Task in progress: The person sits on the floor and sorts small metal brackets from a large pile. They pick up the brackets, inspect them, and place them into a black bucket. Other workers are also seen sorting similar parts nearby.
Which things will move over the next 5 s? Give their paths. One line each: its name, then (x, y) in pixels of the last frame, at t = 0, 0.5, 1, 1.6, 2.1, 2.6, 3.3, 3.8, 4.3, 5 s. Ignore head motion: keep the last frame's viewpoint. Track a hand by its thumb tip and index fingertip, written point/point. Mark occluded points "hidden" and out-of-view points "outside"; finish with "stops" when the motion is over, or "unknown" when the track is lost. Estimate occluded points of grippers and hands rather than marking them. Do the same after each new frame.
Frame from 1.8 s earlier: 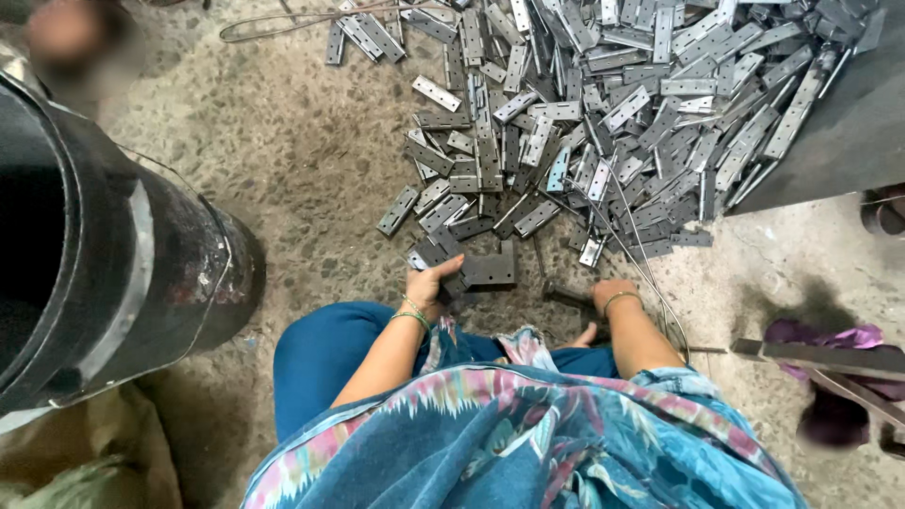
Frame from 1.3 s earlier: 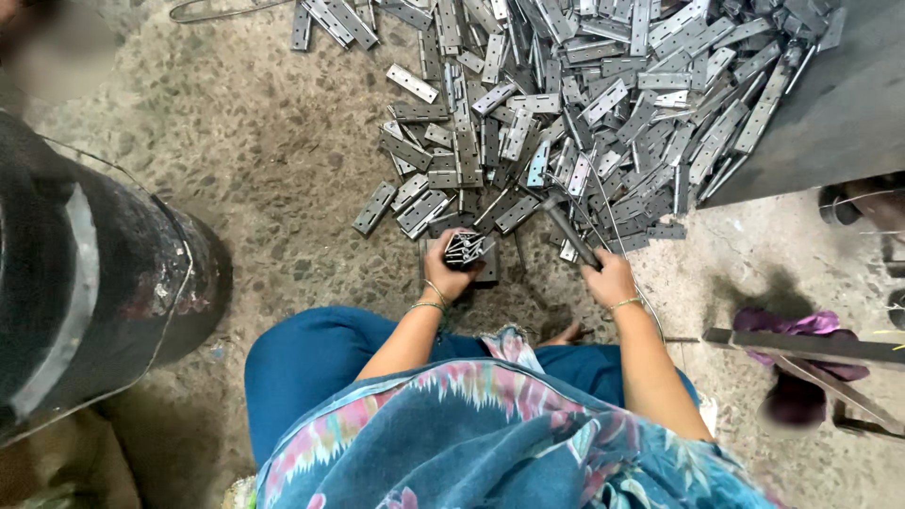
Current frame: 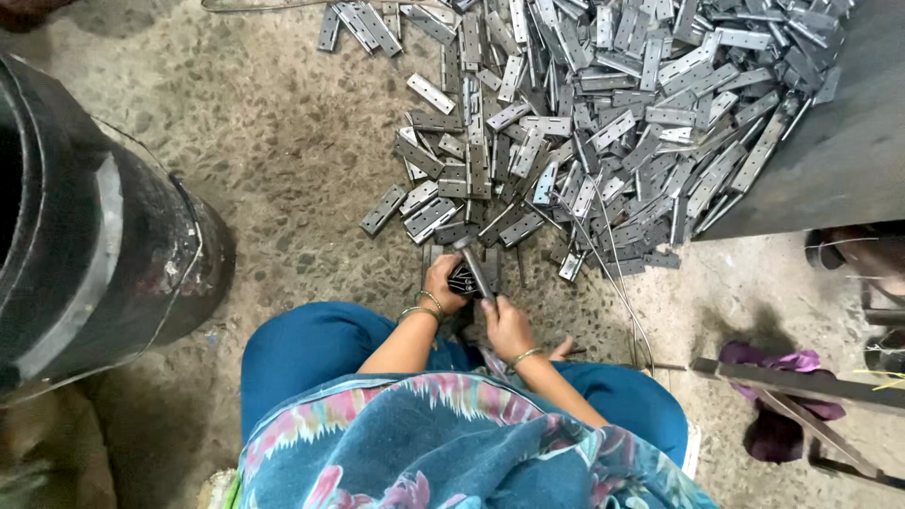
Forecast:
small metal hammer: (474, 269) (469, 263) (502, 262) (481, 267) (503, 272) (526, 242) (543, 241) (541, 244) (543, 252) (552, 250)
bundle of metal hinges: (464, 279) (466, 276) (467, 272) (462, 271) (468, 273) (466, 270) (266, 207) hidden hidden hidden
left hand: (474, 285)/(466, 255) (469, 285)/(465, 258) (469, 282)/(465, 258) (464, 285)/(464, 257) (466, 282)/(464, 260) (475, 282)/(463, 257) (288, 243)/(239, 195) outside outside (420, 255)/(395, 212)
right hand: (487, 298)/(497, 302) (482, 301)/(488, 308) (498, 300)/(497, 302) (488, 300)/(493, 302) (498, 306)/(501, 306) (531, 268)/(545, 271) (524, 254)/(532, 247) (515, 272)/(523, 261) (511, 283)/(520, 276) (485, 210)/(503, 201)

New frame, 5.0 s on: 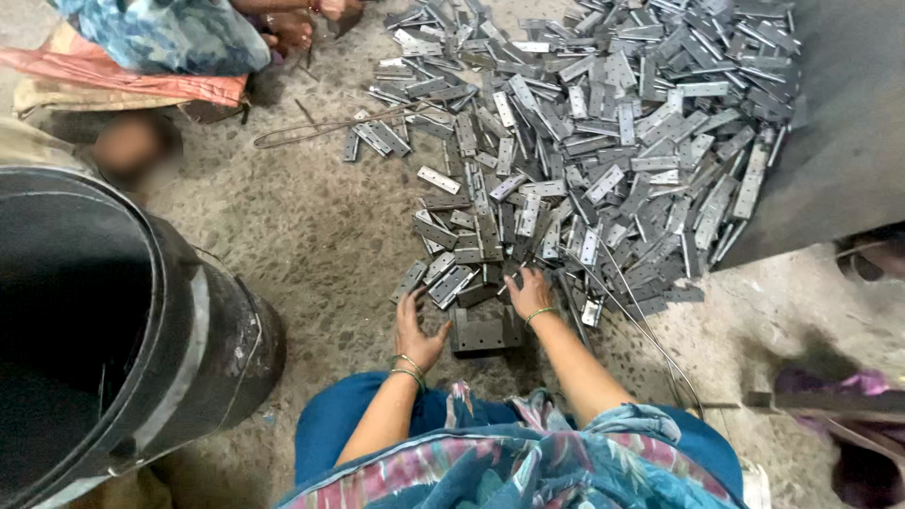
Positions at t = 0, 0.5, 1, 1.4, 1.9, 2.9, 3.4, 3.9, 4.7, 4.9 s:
stack of opened metal hinges: hidden hidden (522, 282) (509, 312) (502, 328) (447, 287) (406, 278) (409, 283) (412, 310) (413, 320)
metal hinge: hidden hidden hidden hidden hidden hidden hidden (503, 272) (505, 311) (517, 327)
left hand: (448, 327)/(423, 291) (453, 303)/(424, 276) (449, 305)/(424, 285) (440, 318)/(417, 296) (469, 342)/(456, 320) (442, 294)/(439, 284) (407, 274)/(415, 265) (414, 274)/(419, 268) (421, 301)/(422, 292) (421, 305)/(422, 294)
right hand: (506, 278)/(521, 268) (494, 253)/(504, 235) (549, 296)/(534, 302) (518, 332)/(513, 330) (507, 334)/(510, 342) (465, 294)/(456, 298) (485, 271)/(487, 242) (519, 270)/(508, 272) (515, 327)/(507, 327) (511, 329)/(507, 334)

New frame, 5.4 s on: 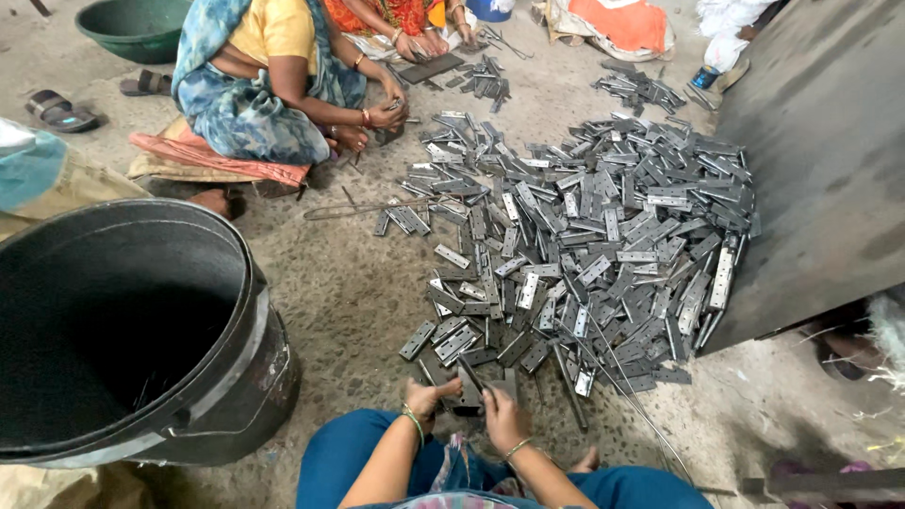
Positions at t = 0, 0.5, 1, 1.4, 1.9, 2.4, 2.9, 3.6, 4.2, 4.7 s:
stack of opened metal hinges: (428, 379) (436, 384) (434, 375) (435, 374) (413, 346) (425, 342) (420, 350) (416, 369) (430, 378) (434, 363)
metal hinge: hidden hidden hidden hidden hidden hidden (503, 325) (511, 380) (505, 389) (443, 364)
left hand: (459, 384)/(443, 377) (463, 389)/(444, 373) (458, 390)/(452, 373) (432, 361)/(439, 354) (411, 334)/(414, 329) (427, 331)/(434, 327) (421, 332)/(427, 330) (418, 351)/(425, 344) (439, 363)/(439, 356) (424, 343)/(448, 350)
right hand: (485, 394)/(486, 388) (481, 399)/(481, 385) (492, 385)/(480, 385) (495, 372)/(494, 365) (481, 355)/(480, 338) (491, 354)/(482, 342) (503, 327)/(510, 314) (510, 382)/(509, 385) (515, 392)/(514, 394) (445, 398)/(440, 370)

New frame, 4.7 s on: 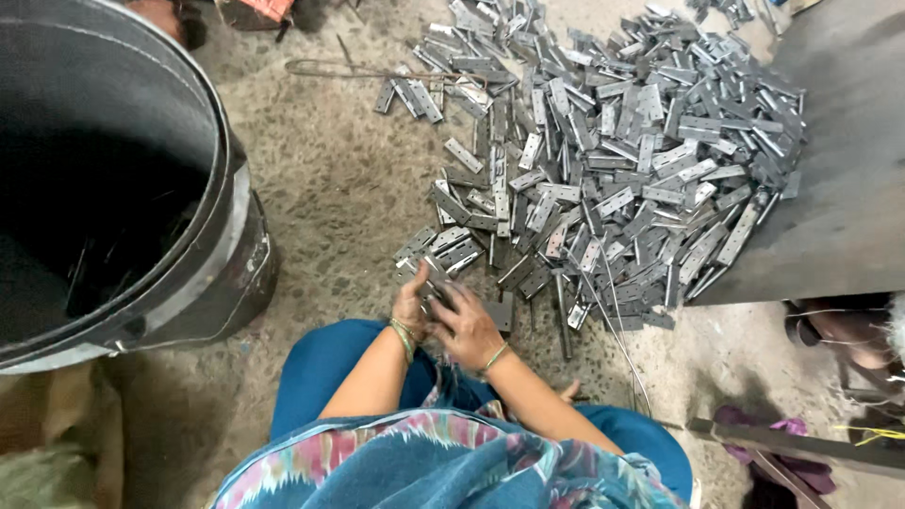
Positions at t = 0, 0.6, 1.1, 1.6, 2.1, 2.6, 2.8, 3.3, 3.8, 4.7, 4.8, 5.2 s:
stack of opened metal hinges: (428, 283) (387, 255) (379, 254) (390, 270) (391, 286) (414, 311) (428, 317) (432, 317) (433, 303) (430, 268) (429, 271) (424, 274)
metal hinge: hidden hidden hidden (537, 280) (497, 319) (493, 307) (461, 317) (476, 316) (446, 303) hidden hidden hidden
left hand: (421, 260)/(445, 271) (391, 239)/(384, 240) (381, 237)/(374, 238) (395, 253)/(390, 251) (398, 268)/(400, 264) (436, 302)/(429, 294) (450, 315)/(441, 303) (454, 323)/(448, 302) (417, 285)/(434, 288) (432, 266)/(441, 257) (437, 269)/(440, 260) (429, 267)/(431, 263)
right hand: (438, 324)/(437, 295) (434, 259)/(410, 233) (441, 258)/(436, 250) (533, 302)/(524, 315) (498, 321)/(494, 326) (494, 317)/(500, 313) (473, 323)/(476, 313) (482, 321)/(471, 318) (438, 350)/(438, 329) (509, 234)/(525, 221) (507, 228)/(520, 223) (515, 241)/(526, 238)

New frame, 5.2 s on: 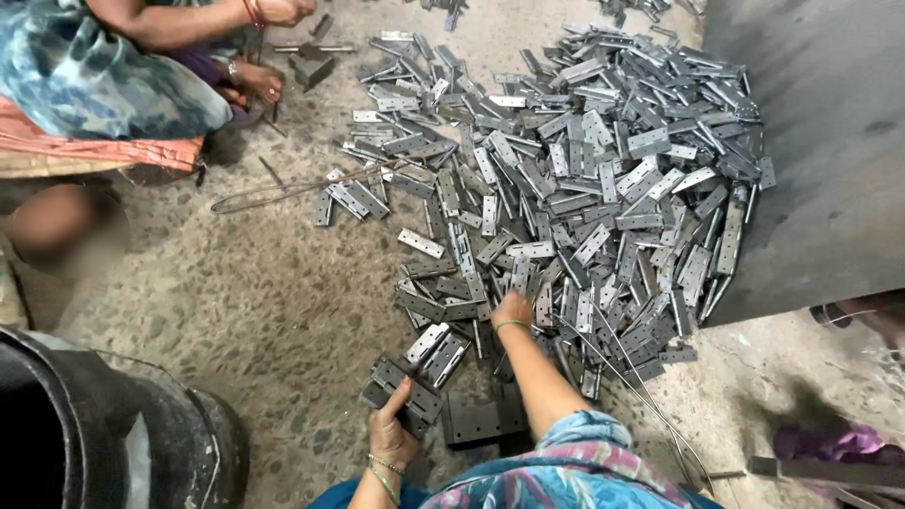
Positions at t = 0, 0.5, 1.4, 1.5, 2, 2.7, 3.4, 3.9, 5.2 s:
stack of opened metal hinges: (403, 394) (395, 399) (395, 426) (407, 433) (419, 428) (426, 449) (426, 428) (381, 404) (390, 398)
metal hinge: hidden (523, 345) (509, 412) (510, 414) (490, 407) (467, 423) (460, 405) hidden hidden
left hand: (406, 386)/(407, 378) (392, 382)/(394, 372) (400, 409)/(396, 394) (409, 415)/(406, 397) (432, 428)/(429, 412) (449, 458)/(439, 431) (429, 426)/(425, 408) (365, 393)/(381, 384) (403, 388)/(401, 377)
right hand: (496, 308)/(507, 301) (547, 356)/(528, 363) (507, 411)/(503, 416) (511, 414)/(505, 420) (505, 424)/(506, 409) (485, 431)/(480, 430) (499, 423)/(499, 419) (457, 397)/(454, 373) (496, 365)/(489, 362)

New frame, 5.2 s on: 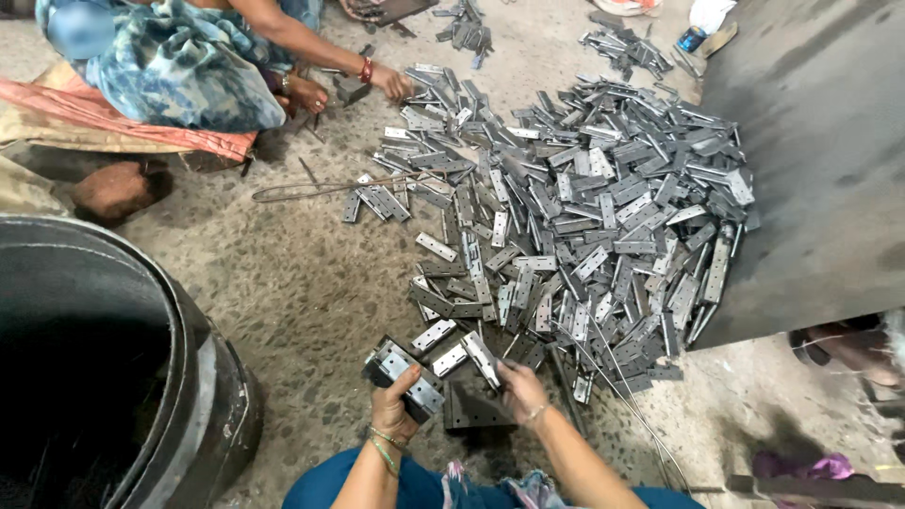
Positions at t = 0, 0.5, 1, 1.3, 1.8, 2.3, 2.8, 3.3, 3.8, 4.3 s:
stack of opened metal hinges: (404, 379) (414, 393) (406, 403) (417, 402) (424, 402) (442, 391) (417, 421) (418, 392) (427, 390) (426, 392)
metal hinge: (482, 361) (504, 399) (502, 401) (491, 388) (460, 403) (475, 394) (467, 399) hidden hidden hidden
left hand: (417, 371)/(415, 362) (412, 378)/(413, 371) (408, 391)/(407, 382) (427, 399)/(425, 389) (448, 402)/(442, 382) (462, 398)/(459, 381) (405, 404)/(419, 395) (420, 383)/(426, 375) (430, 383)/(433, 375) (433, 384)/(435, 375)
right hand: (500, 364)/(493, 362) (504, 406)/(497, 400) (507, 412)/(510, 410) (507, 404)/(510, 389) (473, 427)/(480, 415) (489, 395)/(481, 401) (485, 426)/(488, 410) (487, 388)/(486, 372) (471, 350)/(492, 334) (504, 374)/(511, 361)

